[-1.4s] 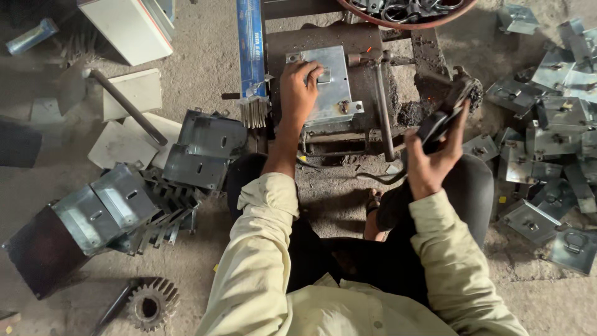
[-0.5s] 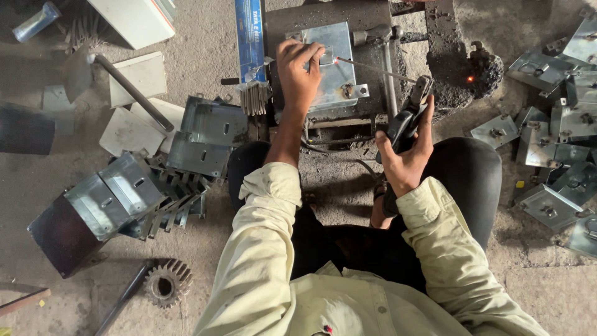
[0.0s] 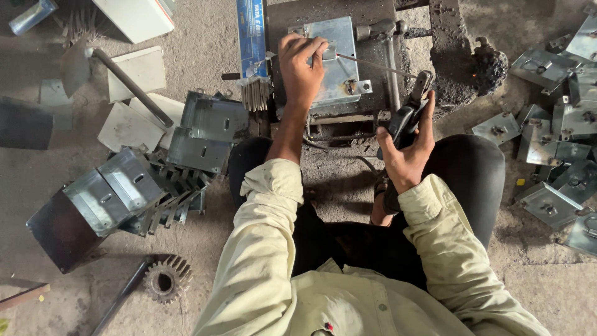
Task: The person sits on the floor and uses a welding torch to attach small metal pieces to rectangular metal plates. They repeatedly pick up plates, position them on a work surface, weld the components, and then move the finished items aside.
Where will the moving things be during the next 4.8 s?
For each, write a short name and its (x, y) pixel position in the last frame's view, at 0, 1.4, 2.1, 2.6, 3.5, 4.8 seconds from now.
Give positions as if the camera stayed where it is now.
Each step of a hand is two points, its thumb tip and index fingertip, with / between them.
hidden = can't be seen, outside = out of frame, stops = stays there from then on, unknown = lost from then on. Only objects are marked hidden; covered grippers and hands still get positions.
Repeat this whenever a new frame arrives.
black welding electrode holder with rod: (410, 106) (437, 111) (512, 196) stops
rectangular galvanized metal plate with tabs: (327, 62) (327, 62) (327, 62) (335, 56) (341, 93) (362, 69)
left hand: (322, 45)/(317, 42) (322, 46)/(320, 43) (333, 76)/(294, 61) (357, 87)/(294, 72) (292, 117)/(349, 113) (337, 111)/(322, 84)
right hand: (381, 129)/(434, 93) (412, 129)/(464, 98) (526, 208)/(527, 210) (371, 151)/(372, 147) (365, 73)/(387, 30) (349, 148)/(350, 130)

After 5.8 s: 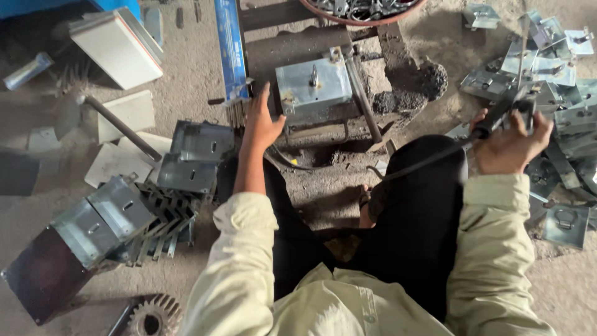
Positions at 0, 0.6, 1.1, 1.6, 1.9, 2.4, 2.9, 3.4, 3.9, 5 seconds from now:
black welding electrode holder with rod: (502, 110) (366, 119) (386, 119) (384, 117) (381, 119) (386, 117) (385, 123) (385, 122) (414, 114) (312, 138)
left hand: (285, 118)/(267, 83) (277, 120)/(270, 109) (271, 113)/(265, 105) (274, 114)/(268, 106) (274, 114)/(267, 105) (272, 112)/(267, 104) (272, 111)/(266, 102) (276, 111)/(271, 101) (342, 162)/(340, 158) (362, 173)/(362, 156)
right hand: (534, 117)/(514, 112) (351, 141)/(384, 106) (365, 137)/(400, 110) (365, 136)/(397, 109) (363, 137)/(394, 110) (374, 130)/(394, 111) (379, 126)/(391, 112) (380, 124)/(390, 110) (413, 129)/(411, 106) (311, 175)/(304, 130)

